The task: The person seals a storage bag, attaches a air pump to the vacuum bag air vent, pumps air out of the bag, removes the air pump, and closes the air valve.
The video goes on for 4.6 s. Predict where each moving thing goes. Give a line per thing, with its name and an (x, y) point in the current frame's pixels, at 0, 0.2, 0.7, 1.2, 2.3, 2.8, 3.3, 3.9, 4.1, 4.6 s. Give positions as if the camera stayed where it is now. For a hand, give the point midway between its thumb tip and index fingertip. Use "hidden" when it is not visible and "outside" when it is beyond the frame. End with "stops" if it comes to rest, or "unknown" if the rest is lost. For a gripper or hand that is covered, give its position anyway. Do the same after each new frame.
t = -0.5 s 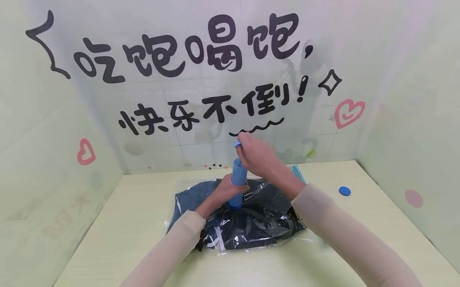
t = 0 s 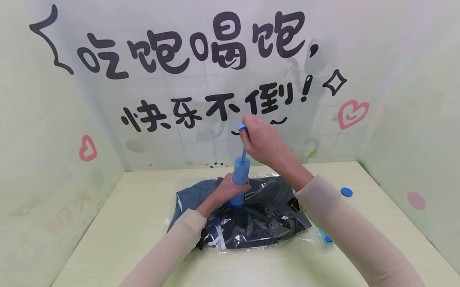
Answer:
right hand: (239, 132) (238, 141) (234, 157) (234, 144) (232, 155) (234, 151) (239, 133) (234, 150) stops

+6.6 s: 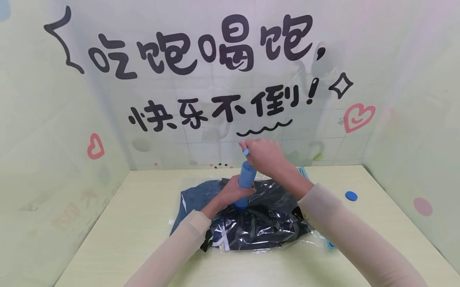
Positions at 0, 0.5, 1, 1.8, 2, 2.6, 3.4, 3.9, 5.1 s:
right hand: (240, 151) (246, 135) (242, 151) (240, 150) (245, 139) (248, 137) (241, 158) (244, 144) (241, 153)

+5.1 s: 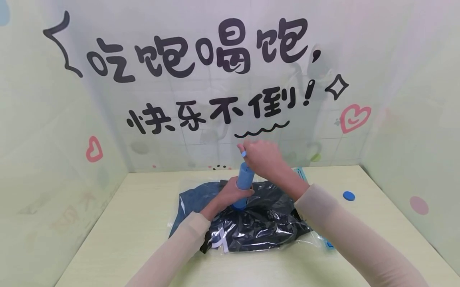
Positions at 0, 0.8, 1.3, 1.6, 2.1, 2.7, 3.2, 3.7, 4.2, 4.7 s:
right hand: (238, 154) (238, 155) (243, 131) (242, 137) (237, 158) (238, 157) (246, 128) (244, 133) (238, 158) (238, 159)

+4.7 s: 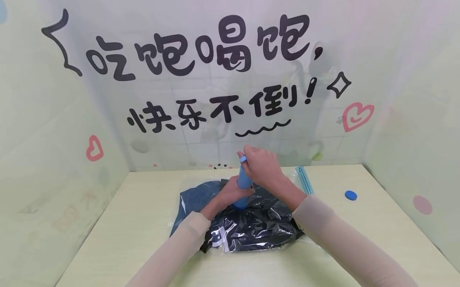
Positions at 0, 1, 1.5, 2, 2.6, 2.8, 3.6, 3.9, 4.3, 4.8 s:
right hand: (238, 158) (238, 158) (240, 144) (246, 122) (238, 154) (237, 158) (239, 153) (246, 135) (247, 136) (239, 158)

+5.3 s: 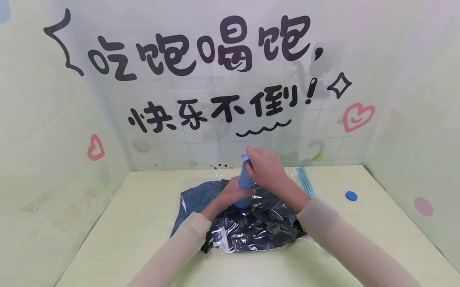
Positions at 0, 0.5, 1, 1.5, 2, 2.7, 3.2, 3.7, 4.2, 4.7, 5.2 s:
right hand: (241, 161) (244, 148) (250, 131) (244, 151) (242, 162) (244, 149) (249, 132) (245, 151) (242, 164) (242, 158) (248, 136)

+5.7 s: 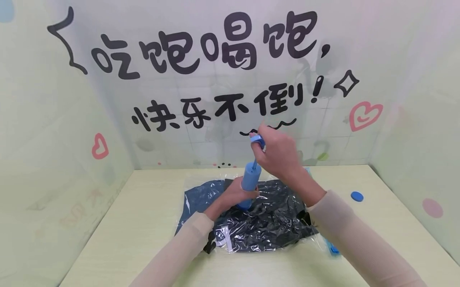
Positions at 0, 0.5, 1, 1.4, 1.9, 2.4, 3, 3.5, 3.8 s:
right hand: (252, 142) (247, 158) (246, 161) (247, 157) (254, 136) (254, 133) (250, 155) (248, 164) (247, 160)

